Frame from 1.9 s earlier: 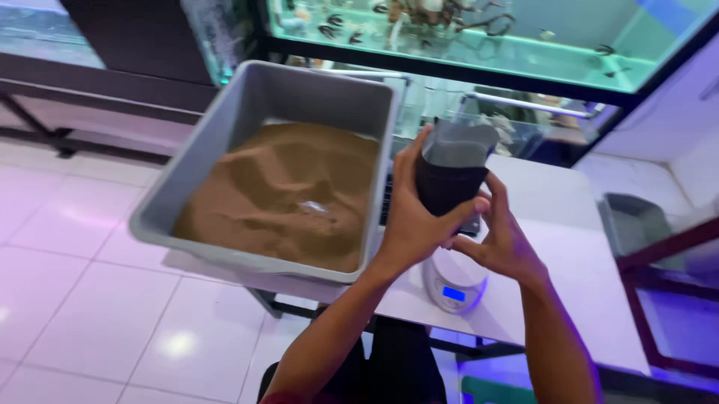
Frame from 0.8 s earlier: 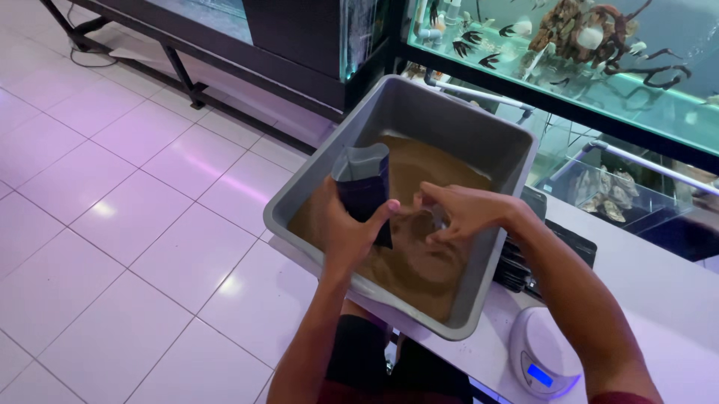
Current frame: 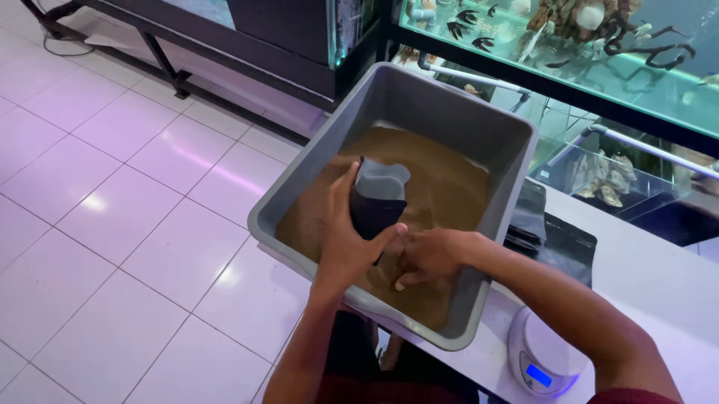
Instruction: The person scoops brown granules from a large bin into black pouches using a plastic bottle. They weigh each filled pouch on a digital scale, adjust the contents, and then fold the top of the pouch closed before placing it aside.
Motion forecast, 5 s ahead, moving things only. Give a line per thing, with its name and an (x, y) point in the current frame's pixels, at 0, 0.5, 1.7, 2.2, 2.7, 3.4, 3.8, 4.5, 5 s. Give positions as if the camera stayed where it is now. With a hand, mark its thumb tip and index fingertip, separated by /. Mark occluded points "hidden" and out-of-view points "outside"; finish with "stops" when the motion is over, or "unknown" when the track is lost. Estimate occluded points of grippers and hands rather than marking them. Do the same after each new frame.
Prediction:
black stand-up pouch: (377, 206) (394, 211) (394, 210) (397, 215) (403, 224) (393, 214) (395, 216) (395, 219) (394, 213)
clear cut plastic bottle scoop with blue cap: (395, 260) (460, 191) (404, 262) (466, 194) (436, 190) (400, 262) (459, 212) (453, 161) (417, 251)
left hand: (406, 224)/(355, 161) (409, 239)/(370, 172) (412, 241)/(371, 174) (413, 246)/(377, 178) (417, 255)/(390, 184) (413, 246)/(374, 175) (414, 248)/(377, 177) (414, 249)/(380, 180) (415, 245)/(375, 175)
right hand: (395, 289)/(413, 274) (456, 157)/(479, 184) (401, 278)/(424, 273) (469, 179)/(471, 186) (441, 212)/(447, 179) (393, 268)/(412, 265) (454, 204)/(457, 208) (454, 180)/(466, 151) (411, 256)/(417, 245)

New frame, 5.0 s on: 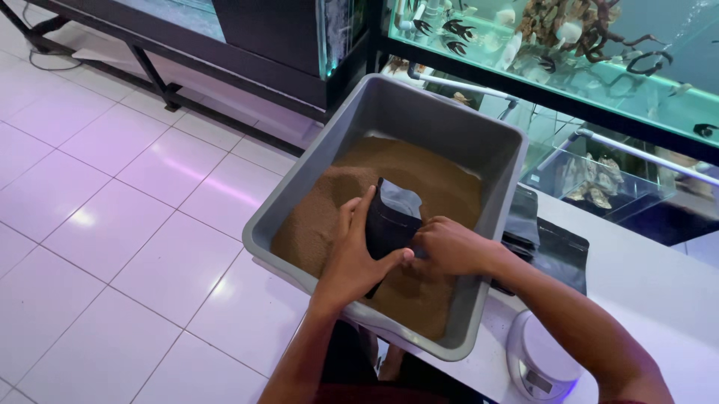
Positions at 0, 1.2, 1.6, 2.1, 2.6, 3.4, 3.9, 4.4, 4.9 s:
clear cut plastic bottle scoop with blue cap: (416, 260) (431, 210) (420, 266) (456, 185) (442, 156) (435, 237) (432, 183) (432, 195) (429, 256)
right hand: (410, 265)/(415, 254) (431, 223)/(436, 199) (414, 275)/(424, 270) (464, 171)/(465, 165) (446, 176)/(455, 143) (433, 241)/(437, 234) (441, 192)/(446, 164) (437, 206)/(442, 184) (424, 259)/(429, 258)

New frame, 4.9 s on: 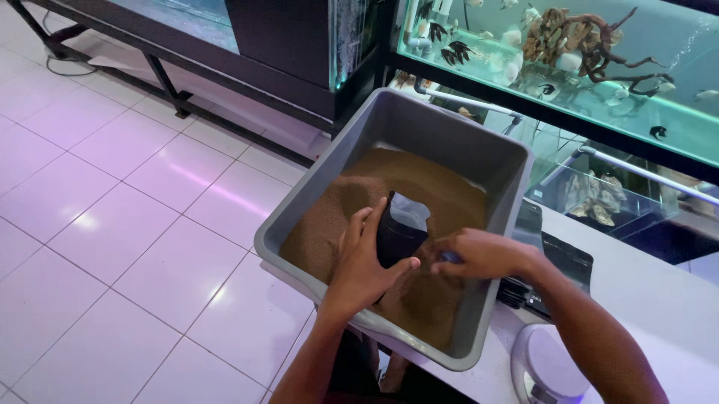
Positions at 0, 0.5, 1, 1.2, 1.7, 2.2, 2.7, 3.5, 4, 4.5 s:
clear cut plastic bottle scoop with blue cap: (436, 266) (459, 193) (449, 203) (432, 280) (460, 241) (438, 207) (452, 218) (473, 213) (440, 207) (420, 282)
right hand: (431, 268)/(436, 267) (476, 196)/(476, 175) (449, 213)/(464, 191) (427, 287)/(450, 280) (453, 229)/(454, 232) (448, 229)/(450, 188) (454, 227)/(458, 205) (491, 198)/(478, 195) (454, 225)/(455, 201) (416, 292)/(417, 274)

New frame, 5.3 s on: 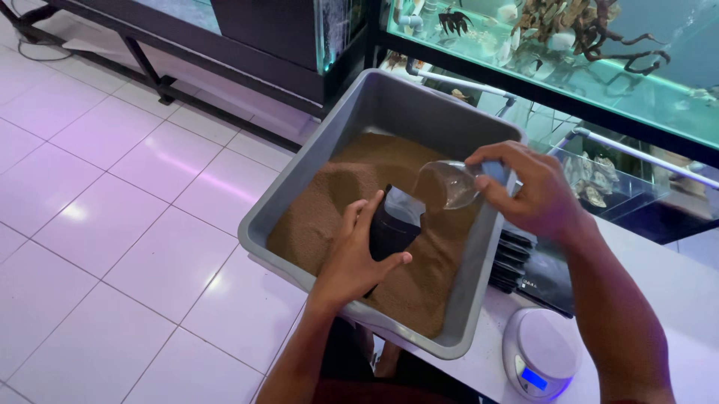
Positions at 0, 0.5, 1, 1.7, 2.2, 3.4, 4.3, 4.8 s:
clear cut plastic bottle scoop with blue cap: (452, 184) (426, 197) (427, 259) (435, 188) (411, 270) (435, 177) (445, 234) (438, 183)
left hand: (410, 258)/(380, 191) (402, 248)/(366, 185) (405, 249)/(369, 184) (408, 258)/(379, 192) (407, 250)/(371, 185) (408, 257)/(380, 190) stops
right hand: (477, 180)/(471, 164) (432, 210)/(434, 189) (432, 261)/(429, 260) (457, 204)/(455, 180) (410, 285)/(405, 259) (454, 198)/(454, 172) (445, 229)/(437, 230) (467, 182)/(459, 164)

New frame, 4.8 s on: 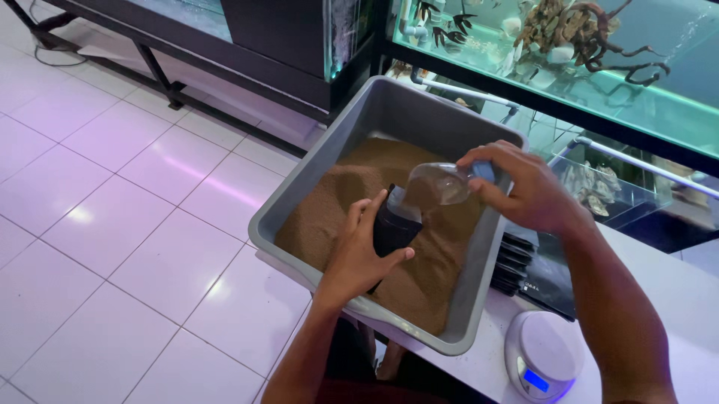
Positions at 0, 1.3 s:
clear cut plastic bottle scoop with blue cap: (443, 184) (461, 205)
right hand: (471, 183)/(463, 165) (466, 190)/(457, 188)

